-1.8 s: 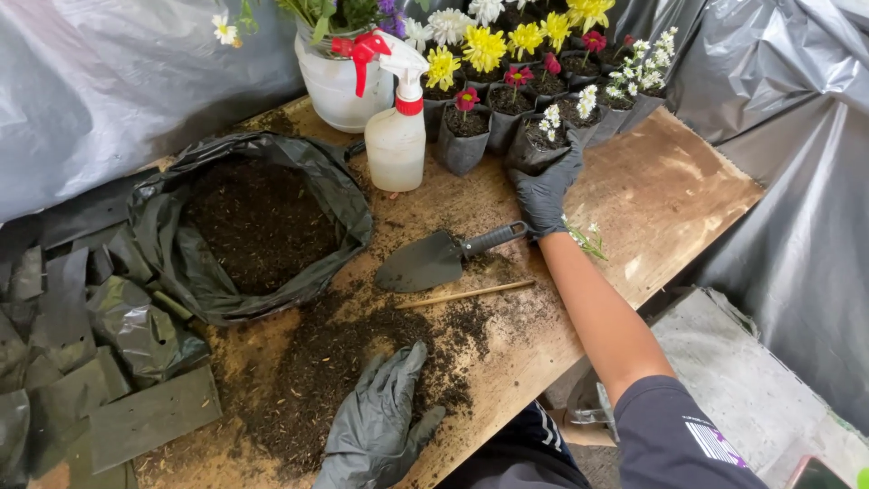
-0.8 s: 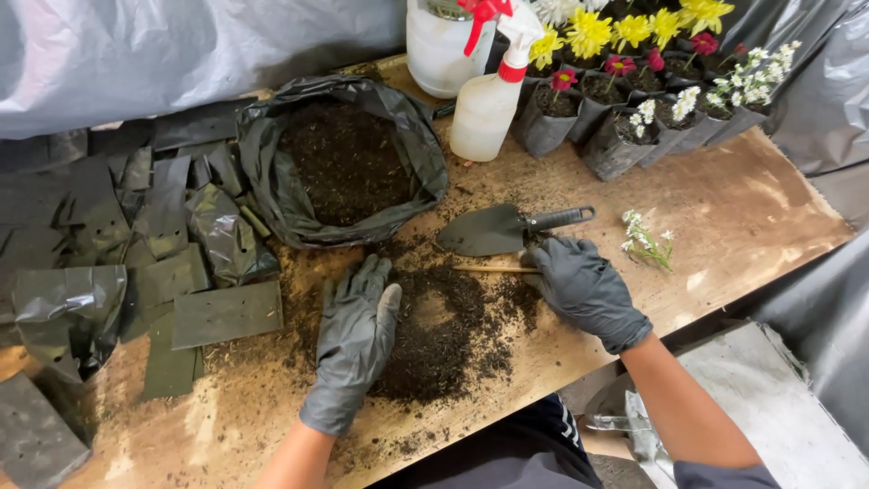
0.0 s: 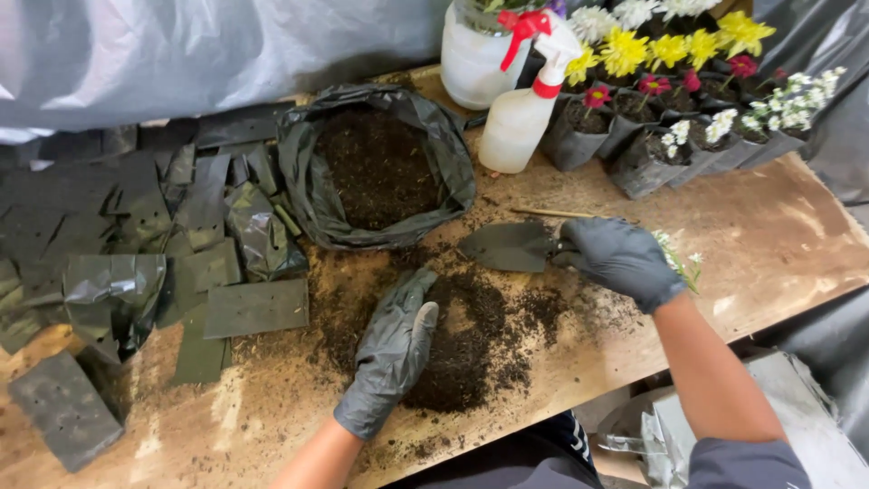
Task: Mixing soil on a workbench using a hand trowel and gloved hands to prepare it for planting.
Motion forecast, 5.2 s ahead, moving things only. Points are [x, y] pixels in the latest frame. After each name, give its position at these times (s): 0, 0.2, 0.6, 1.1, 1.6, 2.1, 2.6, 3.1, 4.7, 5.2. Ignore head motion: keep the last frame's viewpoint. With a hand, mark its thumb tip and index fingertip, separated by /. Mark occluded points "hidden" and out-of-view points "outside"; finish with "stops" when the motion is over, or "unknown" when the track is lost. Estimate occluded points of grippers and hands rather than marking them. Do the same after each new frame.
dark metal hand trowel: [532, 247] [538, 239] [494, 288] [498, 430] [429, 444] [465, 324] [407, 144] [386, 186] [375, 132] [368, 179]
pile of loose dark soil: [455, 342] [446, 343] [436, 352] [434, 342] [415, 315] [431, 312] stops
left hand: [446, 306]/[425, 274] [406, 290]/[418, 257] [385, 281]/[386, 254] [383, 333]/[374, 282] [293, 289]/[312, 271] [369, 317]/[374, 278] [330, 226]/[335, 241] [344, 194]/[332, 206] [336, 267]/[320, 254] [336, 209]/[309, 213]
right hand: [559, 261]/[569, 246] [568, 265]/[596, 252] [535, 303]/[540, 292] [542, 427]/[540, 415] [473, 448]/[485, 428] [507, 320]/[501, 350] [436, 168]/[452, 155] [410, 213]/[420, 200] [412, 157]/[407, 156] [385, 208]/[393, 192]

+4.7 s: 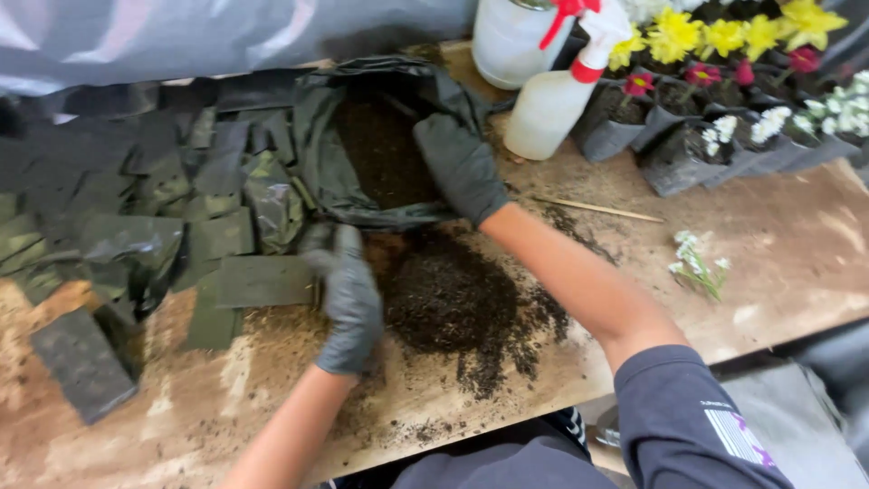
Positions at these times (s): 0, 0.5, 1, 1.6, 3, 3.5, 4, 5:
dark metal hand trowel: [405, 109] [393, 158] [417, 162] [481, 255] [488, 268] [505, 314] [532, 244] [549, 322]
pile of loose dark soil: [448, 299] [448, 299] [448, 299] [444, 305] [452, 314] [453, 316] [451, 313] [457, 320]
left hand: [354, 244]/[340, 230] [358, 185]/[330, 187] [329, 190]/[304, 194] [384, 250]/[374, 246] [391, 287]/[392, 251] [358, 314]/[396, 258] [377, 262]/[388, 239] [417, 306]/[410, 263]
right hand: [439, 137]/[434, 136] [408, 188]/[417, 172] [452, 184]/[464, 185] [529, 296]/[527, 276] [530, 326]/[539, 304] [543, 355]/[550, 347] [560, 264]/[565, 263] [581, 365]/[575, 367]

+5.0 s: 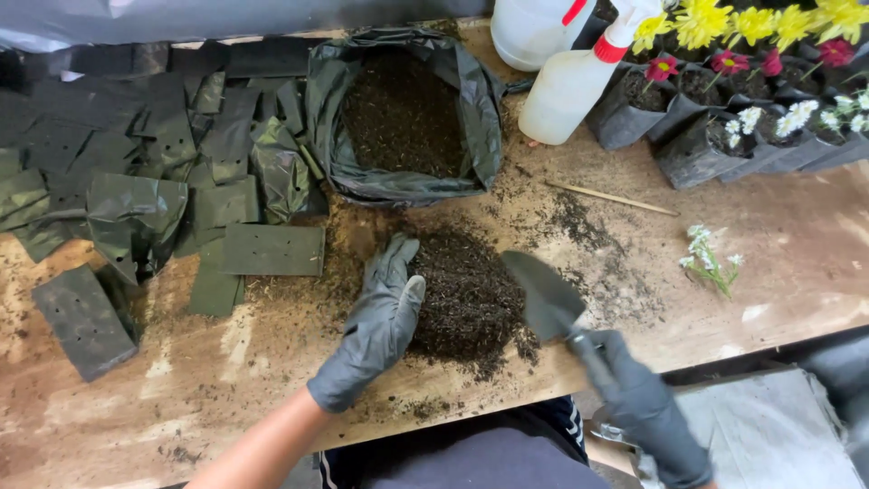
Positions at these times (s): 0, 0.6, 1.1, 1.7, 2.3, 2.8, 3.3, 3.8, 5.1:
dark metal hand trowel: [551, 304] [489, 263] [472, 267] [448, 291] [450, 302] [543, 358] [491, 318] [454, 297] [457, 298]
pile of loose dark soil: [459, 296] [454, 300] [458, 292] [451, 290] [445, 291] [457, 291] [448, 284] [445, 262] [448, 297]
left hand: [419, 279]/[414, 237] [362, 256]/[393, 223] [384, 265]/[393, 229] [355, 271]/[364, 235] [351, 253]/[350, 238] [420, 267]/[425, 231] [349, 251]/[389, 213] [337, 222]/[366, 204] [372, 254]/[383, 213]
right hand: [581, 348]/[575, 350] [525, 332]/[527, 292] [519, 310]/[511, 294] [502, 325]/[493, 310] [502, 334]/[506, 320] [589, 380]/[581, 352] [542, 335]/[548, 339] [496, 335]/[491, 341] [518, 343]/[505, 329]

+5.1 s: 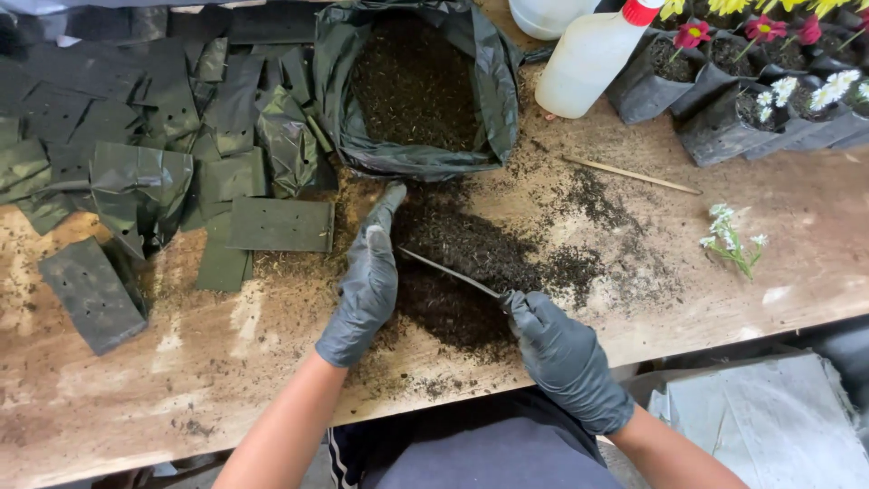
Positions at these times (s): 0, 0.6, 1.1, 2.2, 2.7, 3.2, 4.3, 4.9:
dark metal hand trowel: [468, 280] [500, 253] [518, 234] [509, 312] [448, 320] [574, 233] [505, 274] [447, 59]
pile of loose dark soil: [462, 278] [468, 287] [469, 277] [468, 278] [453, 257] [466, 264] [472, 271] [463, 275]
left hand: [383, 233]/[394, 192] [409, 249]/[413, 211] [418, 250]/[412, 205] [426, 263]/[430, 216] [341, 227]/[382, 193] [423, 240]/[410, 212] [429, 230]/[430, 202] [376, 210]/[376, 185]
right hand: [530, 327]/[518, 312] [554, 295]/[553, 275] [538, 299]/[539, 283] [539, 293]/[550, 283] [483, 326]/[503, 321] [601, 271]/[625, 273] [554, 302]/[550, 262] [460, 77]/[471, 58]

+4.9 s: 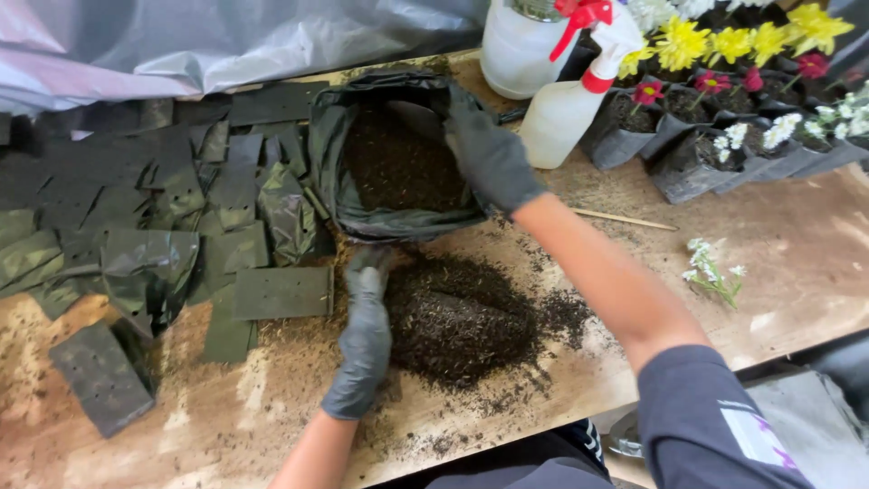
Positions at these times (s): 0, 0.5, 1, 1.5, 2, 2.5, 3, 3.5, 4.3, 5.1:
dark metal hand trowel: [429, 125] [403, 169] [412, 188] [435, 165] [480, 264] [492, 286] [457, 155] [404, 186] [477, 258] [467, 340]
large black plastic bag of soil: [405, 158] [402, 158] [400, 152] [404, 158] [404, 158] [404, 158] [404, 158] [399, 158] [387, 147] [385, 151]
left hand: [372, 269]/[371, 244] [372, 214]/[350, 208] [375, 176]/[351, 179] [357, 243]/[345, 219] [410, 272]/[389, 259] [421, 296]/[407, 282] [381, 267]/[335, 275] [394, 220]/[379, 216] [348, 185]/[351, 189] [345, 290]/[369, 259]
right hand: [443, 140]/[452, 122] [417, 190]/[420, 175] [419, 197]/[418, 200] [470, 186]/[464, 183] [526, 284]/[511, 272] [551, 320]/[532, 283] [487, 191]/[488, 156] [423, 208]/[426, 203] [535, 303]/[517, 274] [526, 373]/[526, 352]

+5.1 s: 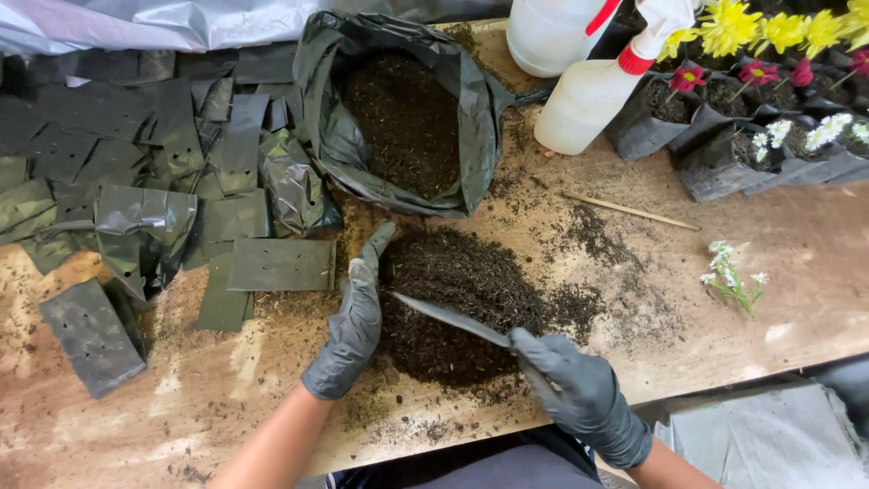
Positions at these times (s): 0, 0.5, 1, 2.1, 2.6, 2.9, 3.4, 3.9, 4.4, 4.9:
dark metal hand trowel: [470, 325] [524, 265] [517, 270] [583, 408] [498, 341] [448, 399] [517, 338] [508, 236] [527, 271] [513, 299]
pile of loose dark soil: [455, 307] [470, 310] [467, 309] [466, 321] [463, 303] [466, 297] [464, 287] [471, 305] [463, 309] [472, 319]
left hand: [347, 265]/[374, 234] [447, 275]/[428, 228] [372, 260]/[398, 236] [438, 269]/[448, 238] [386, 239]/[426, 226] [406, 261]/[431, 229] [401, 247]/[423, 228] [427, 245]/[429, 217] [365, 259]/[410, 229] [399, 256]/[432, 235]
right hand: [527, 363]/[531, 342] [556, 325]/[552, 294] [552, 322]/[560, 276] [635, 411]/[627, 398] [547, 356]/[538, 339] [488, 404]/[503, 394] [573, 356]/[573, 339] [538, 285]/[541, 261] [563, 326]/[584, 303] [566, 330]/[556, 311]

